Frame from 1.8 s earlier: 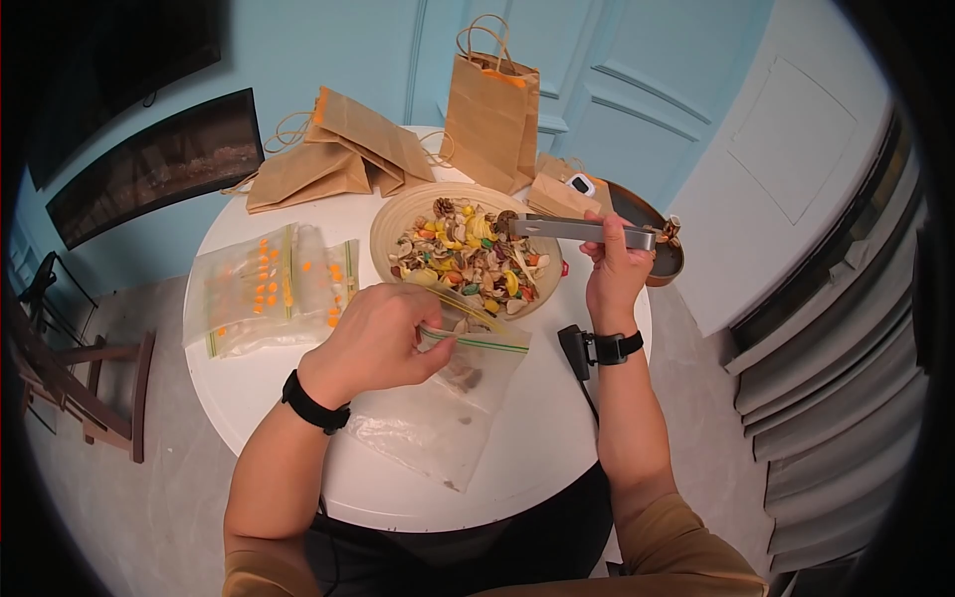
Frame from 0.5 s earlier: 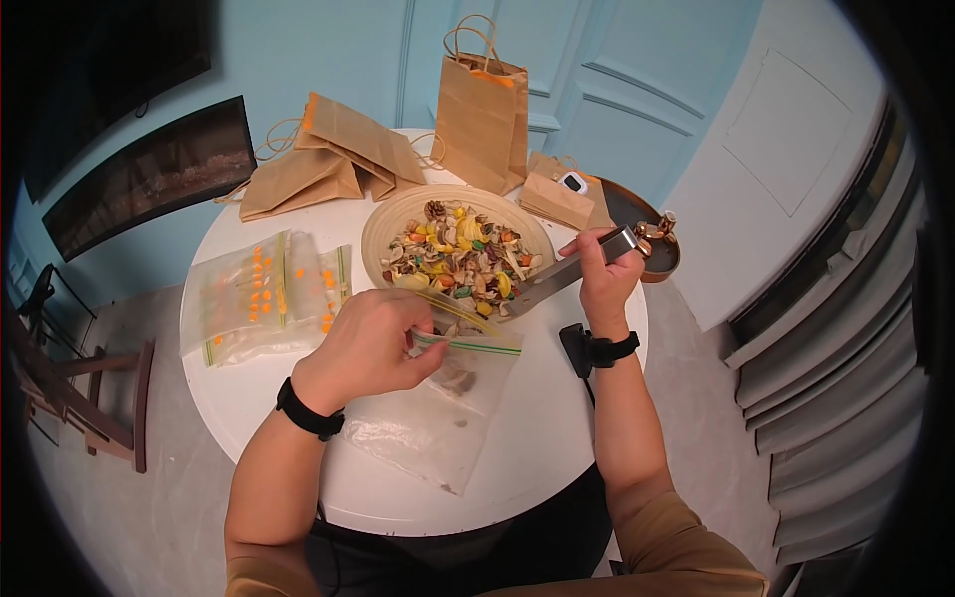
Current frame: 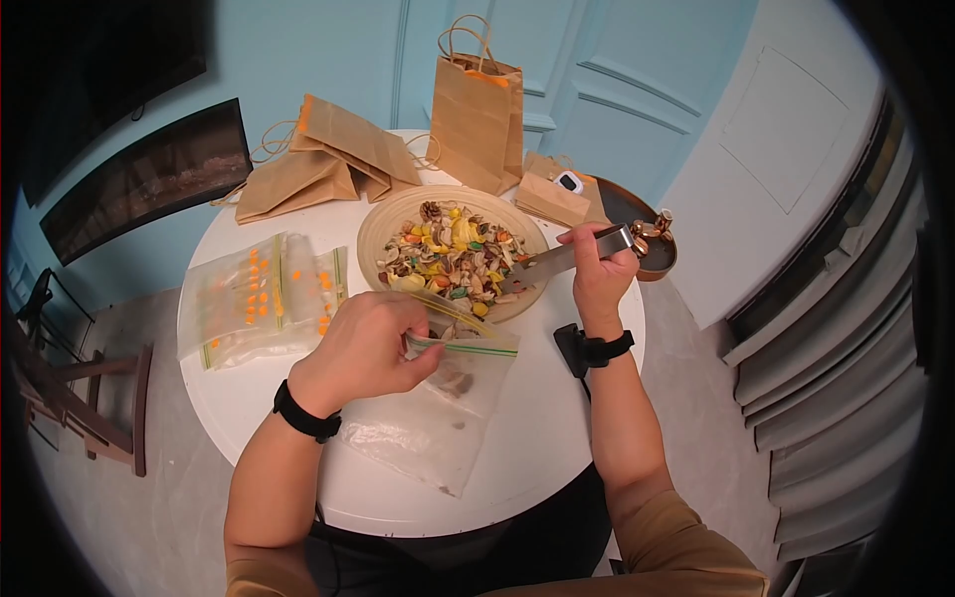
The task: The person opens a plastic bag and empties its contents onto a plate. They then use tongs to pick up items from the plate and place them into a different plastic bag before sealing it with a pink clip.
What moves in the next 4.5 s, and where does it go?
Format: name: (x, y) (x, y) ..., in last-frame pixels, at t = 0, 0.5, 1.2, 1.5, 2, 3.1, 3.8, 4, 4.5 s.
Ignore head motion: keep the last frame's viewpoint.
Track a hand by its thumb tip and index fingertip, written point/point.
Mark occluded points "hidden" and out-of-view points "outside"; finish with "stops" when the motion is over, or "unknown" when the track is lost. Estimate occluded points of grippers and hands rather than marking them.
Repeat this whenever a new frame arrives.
metal tongs: (567, 257) (579, 250) (557, 242) (560, 240) (561, 241) (554, 242) (552, 241) (554, 241) (563, 239)
right hand: (577, 226)/(574, 232) (603, 218)/(596, 224) (565, 221)/(565, 225) (558, 221)/(558, 229) (545, 229)/(550, 232) (538, 232)/(544, 228) (538, 231)/(539, 230) (544, 228)/(544, 229) (561, 220)/(560, 221)

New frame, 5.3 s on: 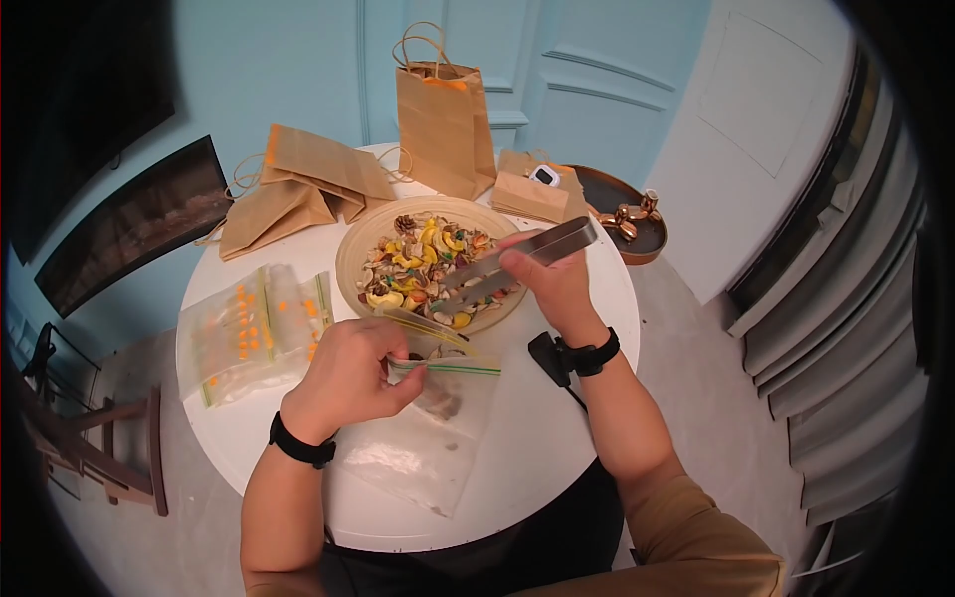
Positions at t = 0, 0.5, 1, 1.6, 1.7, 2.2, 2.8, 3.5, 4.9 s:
metal tongs: (513, 264) (529, 260) (532, 254) (537, 245) (541, 243) (494, 291) (558, 243) (549, 253) (540, 255)
right hand: (496, 261)/(503, 249) (505, 264)/(516, 250) (505, 256)/(512, 250) (522, 236)/(526, 229) (526, 232)/(531, 226) (471, 301)/(472, 289) (546, 226)/(550, 229) (534, 235)/(539, 243) (522, 243)/(529, 250)

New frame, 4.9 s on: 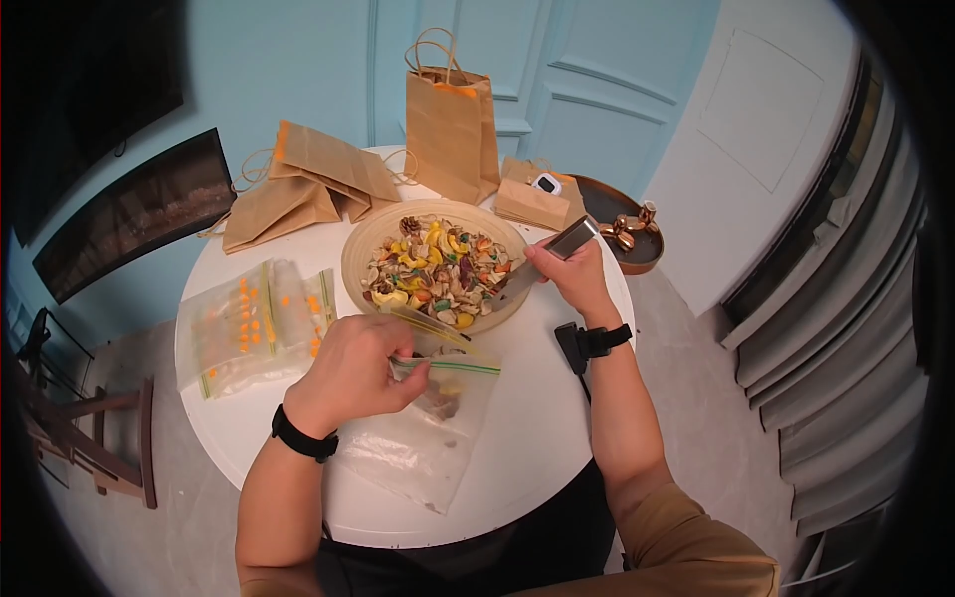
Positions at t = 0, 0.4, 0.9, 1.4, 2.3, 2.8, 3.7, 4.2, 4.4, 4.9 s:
metal tongs: (543, 260) (541, 258) (548, 252) (553, 247) (532, 252) (514, 248) (517, 250) stops
right hand: (526, 248)/(532, 255) (528, 246)/(530, 252) (535, 238)/(534, 237) (552, 222)/(549, 228) (536, 232)/(534, 227) (512, 244)/(519, 228) (505, 248)/(512, 237) (520, 237)/(527, 224) (526, 235)/(534, 219) (530, 236)/(530, 227)

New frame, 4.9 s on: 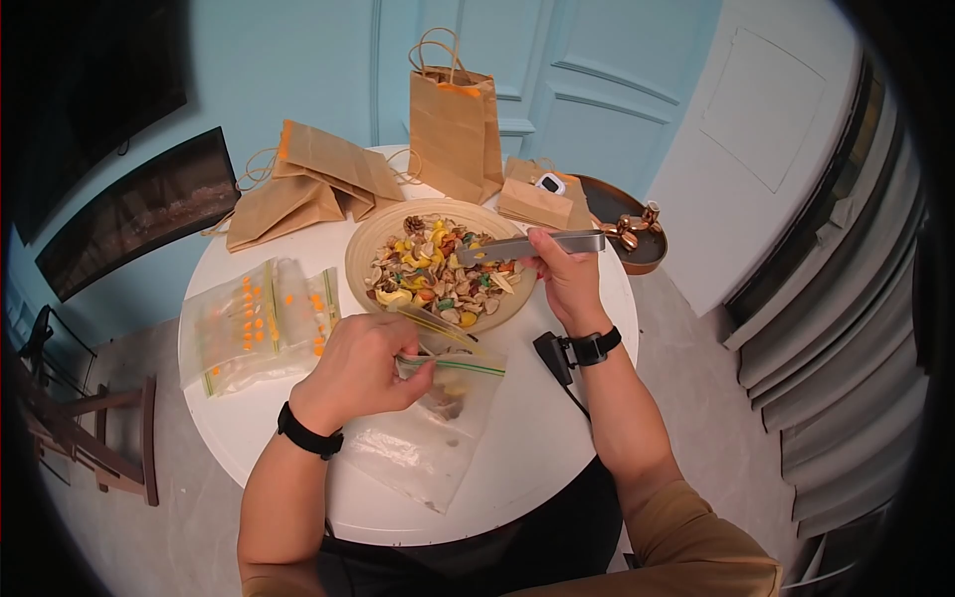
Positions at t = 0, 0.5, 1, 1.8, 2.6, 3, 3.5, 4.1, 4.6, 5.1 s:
metal tongs: (528, 248) (499, 288) (558, 240) (535, 244) (537, 242) (535, 246) (519, 269) (569, 242) (544, 248) (534, 251)
right hand: (533, 236)/(533, 227) (499, 285)/(492, 264) (560, 219)/(564, 225) (544, 224)/(538, 233) (547, 224)/(540, 231) (553, 224)/(540, 229) (531, 249)/(523, 235) (581, 212)/(577, 238) (556, 220)/(550, 240) (543, 226)/(539, 242)

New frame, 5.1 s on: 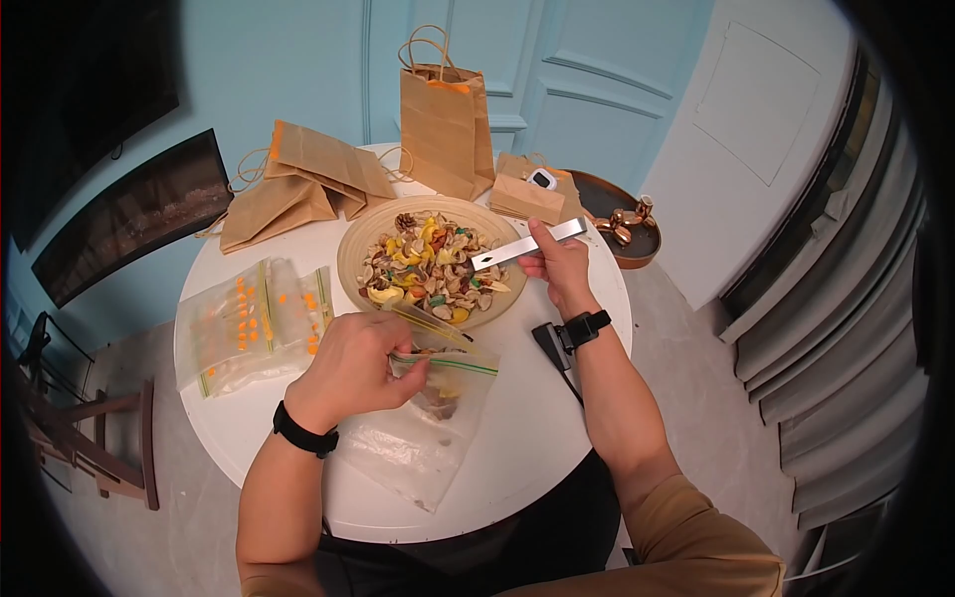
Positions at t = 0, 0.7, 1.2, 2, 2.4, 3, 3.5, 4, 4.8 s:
metal tongs: (525, 246) (530, 244) (541, 237) (469, 303) (515, 257) (551, 239) (532, 248) (528, 248) (536, 246)
right hand: (534, 221)/(531, 237) (540, 221)/(535, 233) (555, 214)/(547, 224) (465, 280)/(461, 268) (528, 226)/(518, 234) (564, 208)/(561, 228) (541, 217)/(539, 235) (540, 218)/(531, 239) (549, 213)/(547, 226)

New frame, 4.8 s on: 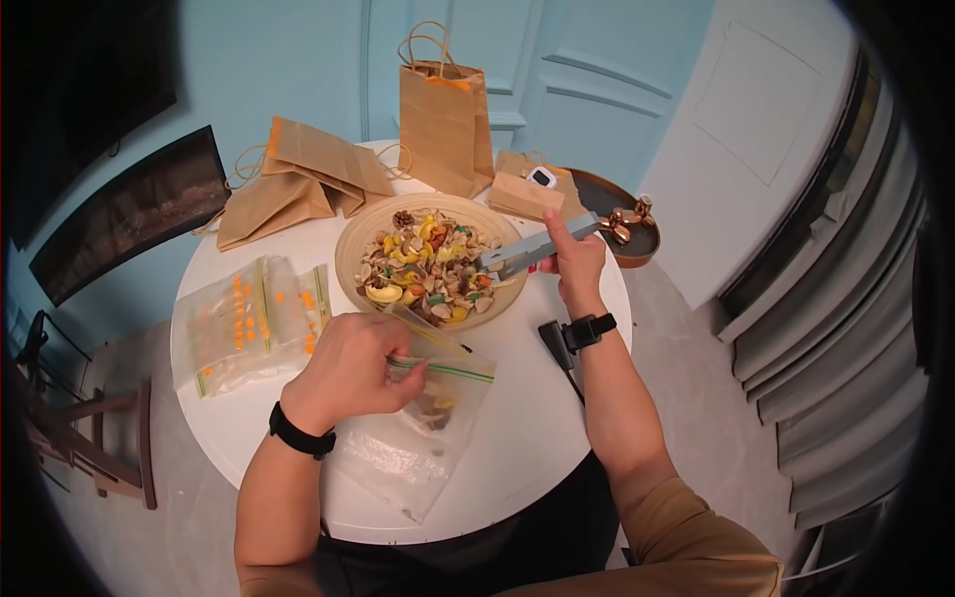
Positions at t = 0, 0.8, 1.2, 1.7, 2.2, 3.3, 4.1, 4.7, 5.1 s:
metal tongs: (537, 245) (526, 245) (530, 238) (522, 245) (514, 248) (512, 244) (523, 238) (516, 242) (529, 235)
right hand: (550, 211)/(548, 225) (544, 212)/(538, 233) (552, 212)/(544, 218) (522, 243)/(528, 226) (510, 253)/(515, 231) (511, 243)/(518, 230) (525, 232)/(534, 219) (516, 236)/(526, 224) (538, 222)/(541, 214)

